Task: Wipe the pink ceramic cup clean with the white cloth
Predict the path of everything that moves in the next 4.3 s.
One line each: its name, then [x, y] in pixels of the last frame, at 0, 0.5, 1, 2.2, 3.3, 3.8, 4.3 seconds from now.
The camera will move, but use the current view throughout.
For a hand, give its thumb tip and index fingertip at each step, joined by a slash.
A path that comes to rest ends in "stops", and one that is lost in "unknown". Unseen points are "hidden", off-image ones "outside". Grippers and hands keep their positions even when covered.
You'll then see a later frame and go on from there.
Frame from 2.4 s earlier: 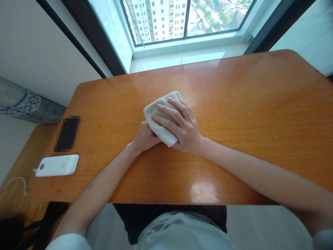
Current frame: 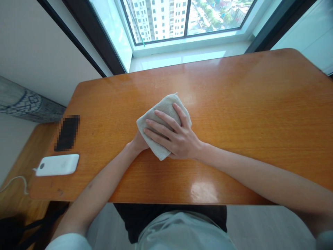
white cloth: [163, 126] [164, 120] [163, 115] [168, 105] [180, 103] [168, 109] [161, 118]
right hand: [159, 143]/[141, 137] [159, 138]/[146, 124] [160, 133]/[151, 116] [171, 118]/[162, 100] [183, 105]/[173, 99] [168, 124]/[161, 105] [159, 135]/[150, 118]

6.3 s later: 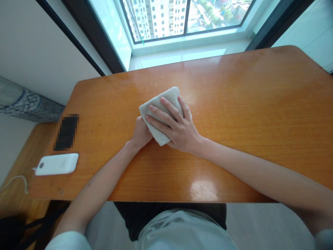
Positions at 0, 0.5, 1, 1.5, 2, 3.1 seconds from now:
white cloth: [164, 115] [164, 109] [173, 102] [173, 104] [164, 119] [164, 107]
pink ceramic cup: hidden [155, 120] [160, 111] [159, 113] hidden [155, 118]
left hand: [163, 120]/[153, 128] [168, 125]/[156, 117] [165, 121]/[156, 113] [163, 124]/[156, 114] [160, 120]/[154, 127] [166, 124]/[155, 117]
right hand: [162, 132]/[143, 120] [165, 124]/[153, 107] [173, 109]/[167, 91] [173, 112]/[164, 94] [159, 137]/[142, 125] [166, 122]/[155, 106]

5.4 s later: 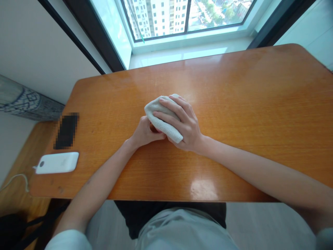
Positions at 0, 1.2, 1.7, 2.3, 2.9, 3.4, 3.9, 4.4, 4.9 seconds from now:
white cloth: [164, 117] [189, 95] [161, 125] [163, 111] [180, 101] [181, 103] [160, 125] [161, 121] [172, 105]
pink ceramic cup: hidden [167, 116] [162, 120] [157, 124] [163, 114] [165, 113] [163, 114] [162, 115] [161, 116]
right hand: [164, 133]/[153, 116] [188, 106]/[191, 81] [158, 140]/[144, 130] [167, 125]/[154, 108] [182, 99]/[173, 109] [180, 97]/[173, 102] [160, 141]/[144, 130] [161, 134]/[146, 123] [175, 112]/[165, 97]

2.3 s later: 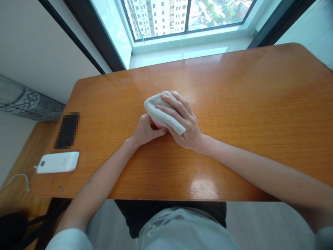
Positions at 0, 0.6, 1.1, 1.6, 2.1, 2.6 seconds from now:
white cloth: [164, 110] [180, 101] [181, 103] [161, 125] [161, 120] [172, 104]
pink ceramic cup: [157, 124] [163, 114] [165, 113] [164, 114] [162, 115] [161, 116]
left hand: [169, 128]/[161, 123] [168, 126]/[164, 105] [168, 127]/[164, 105] [172, 131]/[167, 118] [169, 125]/[165, 113] [170, 125]/[164, 110]
right hand: [167, 125]/[155, 108] [182, 99]/[173, 109] [180, 97]/[173, 102] [161, 140]/[145, 130] [161, 133]/[146, 123] [176, 112]/[166, 96]

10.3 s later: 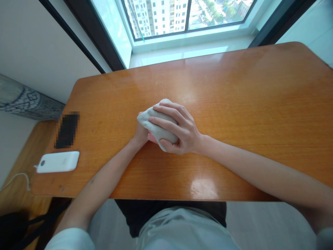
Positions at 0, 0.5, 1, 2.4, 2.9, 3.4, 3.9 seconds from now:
white cloth: [160, 123] [162, 120] [174, 87] [168, 93] stops
pink ceramic cup: hidden [155, 131] [169, 101] [166, 107] [165, 107] [164, 108] [167, 109]
right hand: [159, 142]/[148, 122] [162, 133]/[154, 110] [171, 97]/[165, 81] [169, 103]/[158, 91] stops

